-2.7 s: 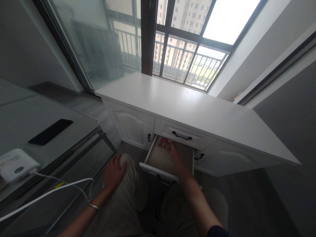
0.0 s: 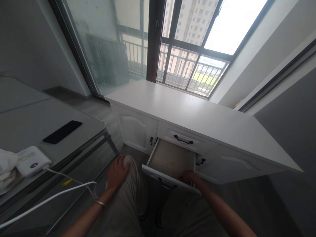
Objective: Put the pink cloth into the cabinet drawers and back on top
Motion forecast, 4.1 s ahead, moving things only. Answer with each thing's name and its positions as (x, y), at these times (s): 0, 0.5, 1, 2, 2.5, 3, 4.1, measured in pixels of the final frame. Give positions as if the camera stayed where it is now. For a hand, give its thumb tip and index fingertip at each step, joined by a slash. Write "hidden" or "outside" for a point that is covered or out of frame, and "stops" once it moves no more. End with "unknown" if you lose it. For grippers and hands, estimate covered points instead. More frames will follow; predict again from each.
pink cloth: hidden (184, 174) (208, 167) (231, 185) (240, 187) (233, 174) (203, 123)
white drawer with black handle: (169, 180) (169, 180) (169, 180) (171, 169) (175, 151) stops
left hand: (128, 162)/(125, 156) (126, 162)/(124, 156) (130, 162)/(126, 156) (169, 179)/(172, 174) (174, 156)/(175, 151) (165, 152)/(168, 148) (140, 155)/(137, 156)

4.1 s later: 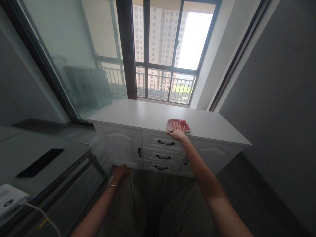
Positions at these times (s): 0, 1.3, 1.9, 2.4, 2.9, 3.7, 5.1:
left hand: (129, 167)/(126, 170) (132, 174)/(128, 178) (138, 175)/(137, 175) (133, 178)/(134, 178) (136, 174)/(143, 168) (136, 173)/(141, 168) (134, 171)/(139, 169)
right hand: (166, 130)/(174, 123) (187, 183)/(187, 188) (187, 184)/(188, 189) (185, 182)/(185, 186) (185, 181)/(185, 184) (194, 184)/(194, 187) (190, 179)/(189, 182)

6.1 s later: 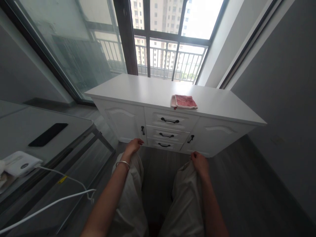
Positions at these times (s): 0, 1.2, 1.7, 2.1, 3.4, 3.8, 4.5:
white drawer with black handle: (170, 120) (170, 120) (170, 120) (170, 120) (167, 144) (167, 147) (168, 147)
left hand: (137, 147)/(143, 144) (137, 147)/(142, 143) (154, 129)/(158, 123) (172, 123)/(172, 119) (164, 158)/(168, 149) (162, 160)/(166, 150) (120, 130)/(123, 130)
right hand: (192, 153)/(191, 156) (194, 155)/(192, 157) (194, 153)/(193, 156) (195, 152)/(192, 155) (214, 157)/(213, 156) (216, 148)/(216, 151) (178, 115)/(179, 99)

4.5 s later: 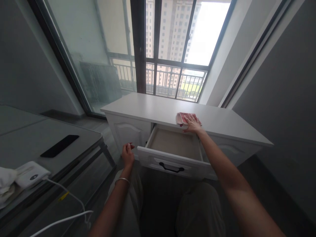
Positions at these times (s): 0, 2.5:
pink cloth: (188, 119) (160, 148)
left hand: (128, 144)/(130, 144) (124, 148)/(127, 151)
right hand: (183, 132)/(184, 116) (157, 149)/(157, 150)

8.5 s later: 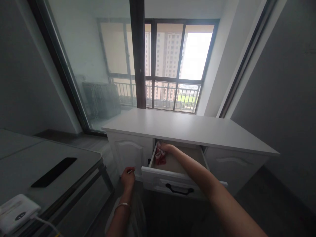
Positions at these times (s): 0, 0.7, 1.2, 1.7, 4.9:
pink cloth: (160, 156) hidden hidden hidden (203, 173)
left hand: (133, 170)/(133, 169) (136, 171)/(137, 169) (136, 170)/(136, 169) (135, 170)/(135, 169) (140, 177)/(141, 174)
right hand: (157, 149)/(157, 151) (156, 173)/(157, 173) (169, 179)/(168, 180) (203, 186)/(199, 182) (204, 172)/(205, 171)

